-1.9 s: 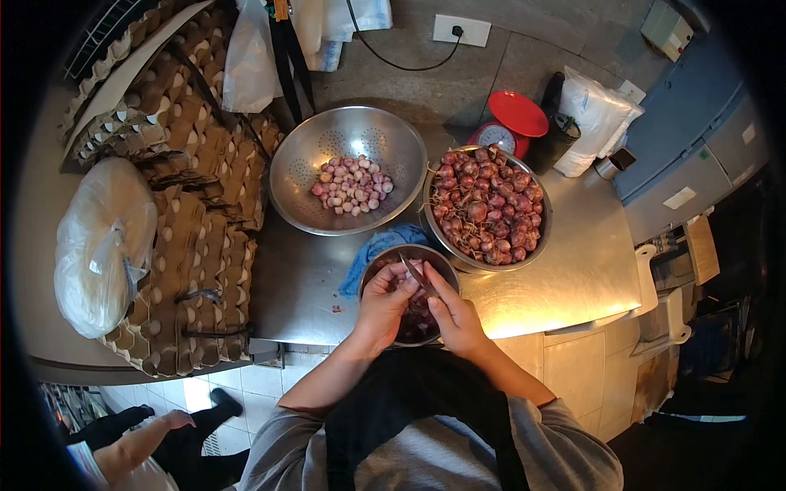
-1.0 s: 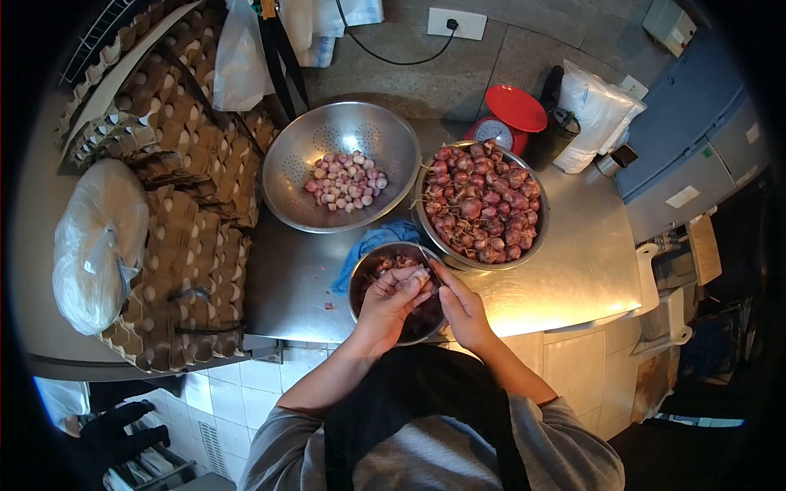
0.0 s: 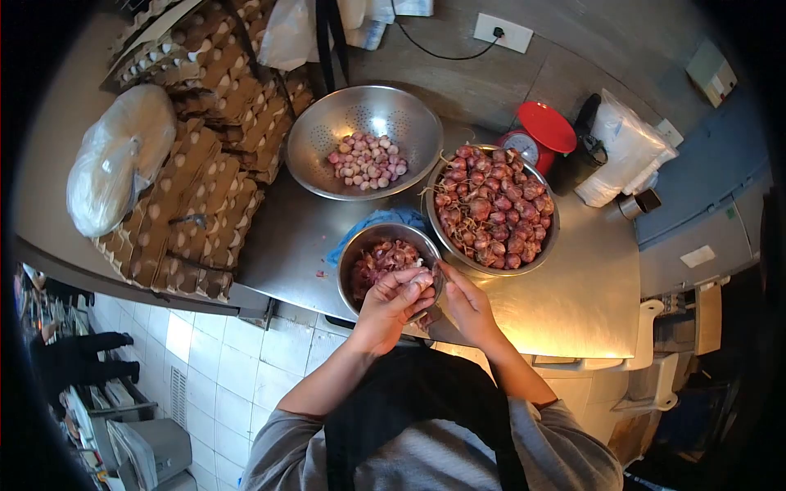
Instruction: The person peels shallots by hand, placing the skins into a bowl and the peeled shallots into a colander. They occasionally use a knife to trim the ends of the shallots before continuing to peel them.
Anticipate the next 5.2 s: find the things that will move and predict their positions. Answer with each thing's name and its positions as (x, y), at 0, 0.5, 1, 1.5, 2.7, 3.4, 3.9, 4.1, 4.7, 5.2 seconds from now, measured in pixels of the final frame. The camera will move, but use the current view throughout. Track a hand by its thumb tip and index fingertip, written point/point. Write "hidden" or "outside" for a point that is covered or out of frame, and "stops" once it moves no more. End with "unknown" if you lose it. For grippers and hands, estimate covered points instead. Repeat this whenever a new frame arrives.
small paring knife: (442, 270) (408, 281) (425, 264) (402, 277) (415, 284) (432, 272) (424, 267) (436, 274) (478, 293) (411, 274)
shallot: (422, 281) (398, 280) (402, 287) (394, 282) (408, 285) (411, 291) (365, 146) hidden hidden hidden
left hand: (414, 285)/(421, 270) (404, 288)/(391, 253) (399, 298)/(390, 261) (392, 290)/(384, 249) (407, 294)/(395, 253) (410, 297)/(396, 252) (377, 160)/(358, 140) (445, 176)/(444, 163) (498, 220)/(507, 203) (395, 269)/(396, 255)
right hand: (447, 287)/(440, 266) (427, 304)/(420, 274) (435, 290)/(434, 263) (417, 310)/(415, 280) (433, 314)/(429, 285) (443, 300)/(435, 280) (434, 295)/(425, 272) (444, 300)/(432, 281) (486, 316)/(468, 297) (425, 304)/(424, 270)

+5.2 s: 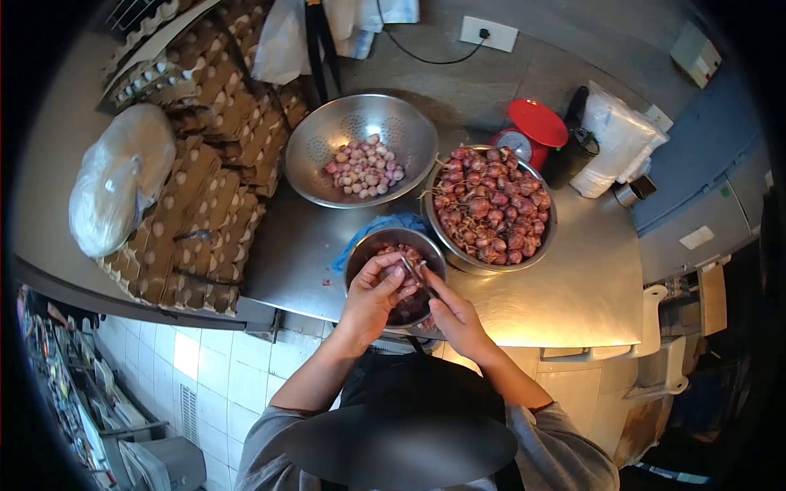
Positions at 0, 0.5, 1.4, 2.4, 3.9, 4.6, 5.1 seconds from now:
small paring knife: (416, 275) (398, 291) (434, 261) (417, 270) (416, 279) (413, 276) (426, 265)
shallot: (403, 271) (385, 298) (390, 277) (407, 281) (396, 280) (401, 278) (402, 269)
left hand: (400, 271)/(400, 257) (389, 293)/(388, 283) (388, 274)/(395, 255) (412, 291)/(408, 271) (402, 285)/(386, 256) (407, 288)/(381, 252) (392, 272)/(396, 257)
right hand: (432, 303)/(428, 271) (414, 316)/(410, 284) (438, 276)/(432, 257) (425, 288)/(423, 276) (429, 302)/(417, 277) (424, 298)/(421, 271) (435, 283)/(427, 265)

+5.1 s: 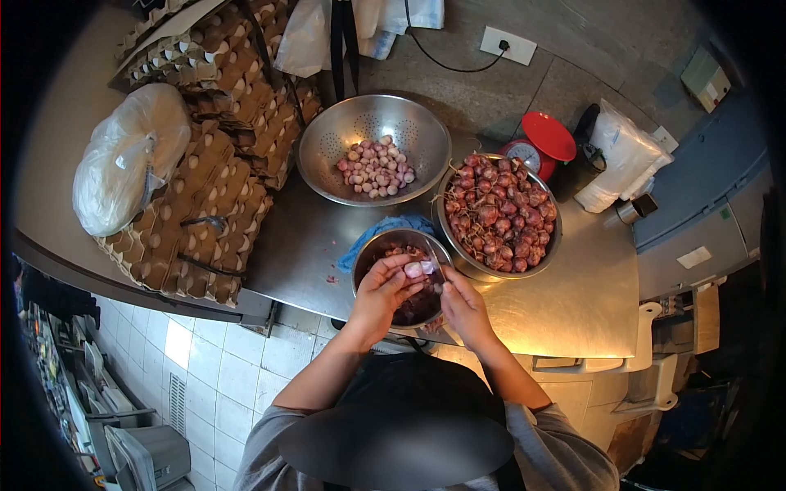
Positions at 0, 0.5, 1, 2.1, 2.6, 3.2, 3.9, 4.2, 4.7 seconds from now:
small paring knife: (437, 268) (439, 261) (443, 259) (427, 263) (430, 267) (469, 295) (432, 275) (407, 293) (412, 271)
shallot: (414, 270) (410, 276) (406, 271) (407, 271) (379, 197) hidden hidden hidden hidden
shallot: hidden hidden hidden hidden hidden hidden (423, 265) (392, 284) (411, 284)
left hand: (405, 272)/(408, 258) (412, 279)/(413, 261) (401, 273)/(409, 257) (412, 275)/(408, 258) (385, 201)/(377, 183) (509, 225)/(511, 213) (414, 269)/(420, 250) (392, 280)/(393, 266) (417, 293)/(410, 276)
right hand: (446, 286)/(438, 267) (444, 279)/(437, 263) (446, 274)/(441, 259) (438, 288)/(431, 270) (438, 290)/(432, 269) (476, 315)/(466, 297) (445, 303)/(444, 271) (420, 317)/(418, 288) (424, 293)/(422, 280)

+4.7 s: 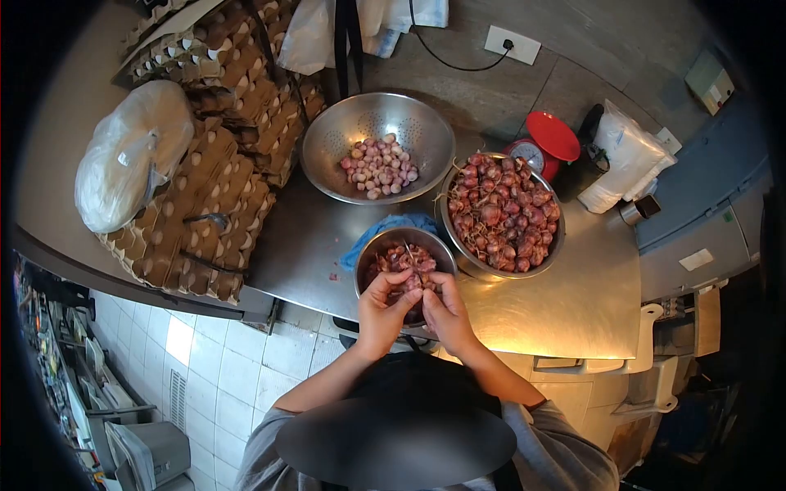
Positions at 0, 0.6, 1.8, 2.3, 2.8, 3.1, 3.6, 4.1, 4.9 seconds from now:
small paring knife: (415, 270) (435, 252) (445, 257) (424, 267) (420, 279) (416, 268) (429, 256) (439, 252) (418, 266)
shallot: (414, 282) (414, 278) (404, 264) (406, 263) (408, 269) (408, 276) (418, 269) (404, 272) (407, 275)
left hand: (419, 292)/(413, 275) (411, 276)/(418, 265) (394, 265)/(398, 253) (396, 261)/(403, 252) (403, 272)/(405, 256) (412, 278)/(409, 261) (413, 273)/(419, 259) (408, 273)/(405, 247) (413, 278)/(404, 259)
right hand: (426, 292)/(424, 279) (442, 274)/(437, 270) (446, 274)/(443, 254) (434, 295)/(432, 266) (430, 304)/(431, 272) (427, 295)/(429, 271) (436, 278)/(433, 271) (444, 270)/(441, 256) (431, 293)/(427, 266)

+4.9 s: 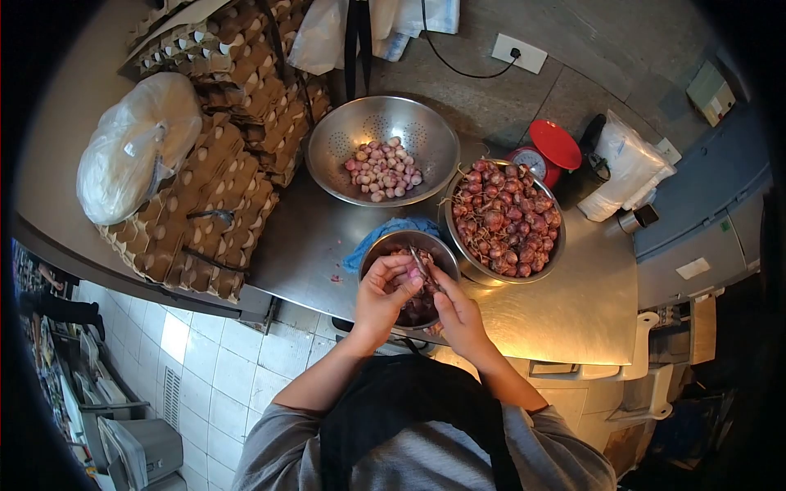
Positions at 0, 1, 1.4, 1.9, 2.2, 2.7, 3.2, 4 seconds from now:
small paring knife: (424, 269) (427, 271) (429, 264) (446, 260) (438, 261) (429, 267) (426, 275) (437, 267)
left hand: (420, 281)/(411, 261) (408, 279)/(401, 264) (403, 273)/(407, 259) (409, 272)/(416, 258) stops
right hand: (436, 295)/(433, 269) (430, 287)/(426, 265) (435, 283)/(432, 263) (450, 274)/(447, 256) (447, 288)/(448, 258) (440, 294)/(442, 260) (438, 299)/(435, 269) (444, 295)/(439, 270)

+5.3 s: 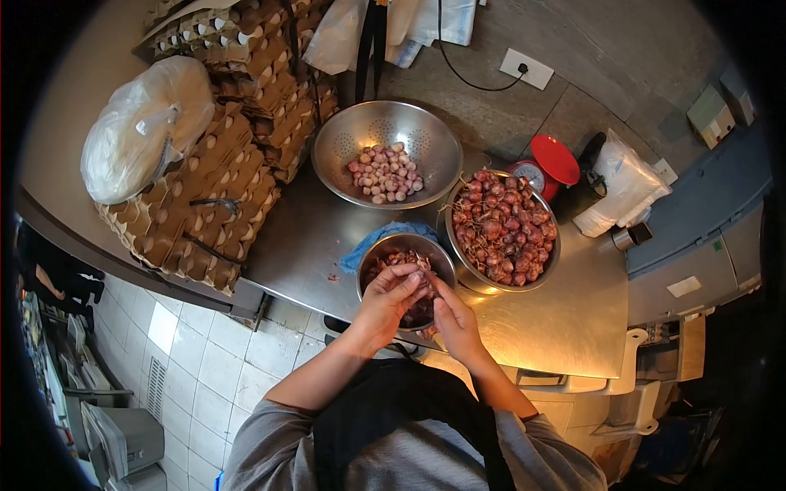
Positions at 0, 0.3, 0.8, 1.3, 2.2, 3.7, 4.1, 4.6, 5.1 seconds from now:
small paring knife: (429, 277) (442, 263) (423, 284) (448, 271) (432, 272) stops
left hand: (410, 275)/(416, 268) (410, 278)/(419, 268) (413, 285)/(412, 271) (413, 286)/(416, 272) (420, 287)/(417, 269) (419, 291)/(412, 256) (420, 290)/(412, 257) (419, 283)/(416, 258) (425, 285)/(416, 260)
right hand: (437, 301)/(432, 278) (449, 287)/(446, 263) (434, 309)/(438, 274) (453, 288)/(447, 267) (441, 300)/(436, 277) stops

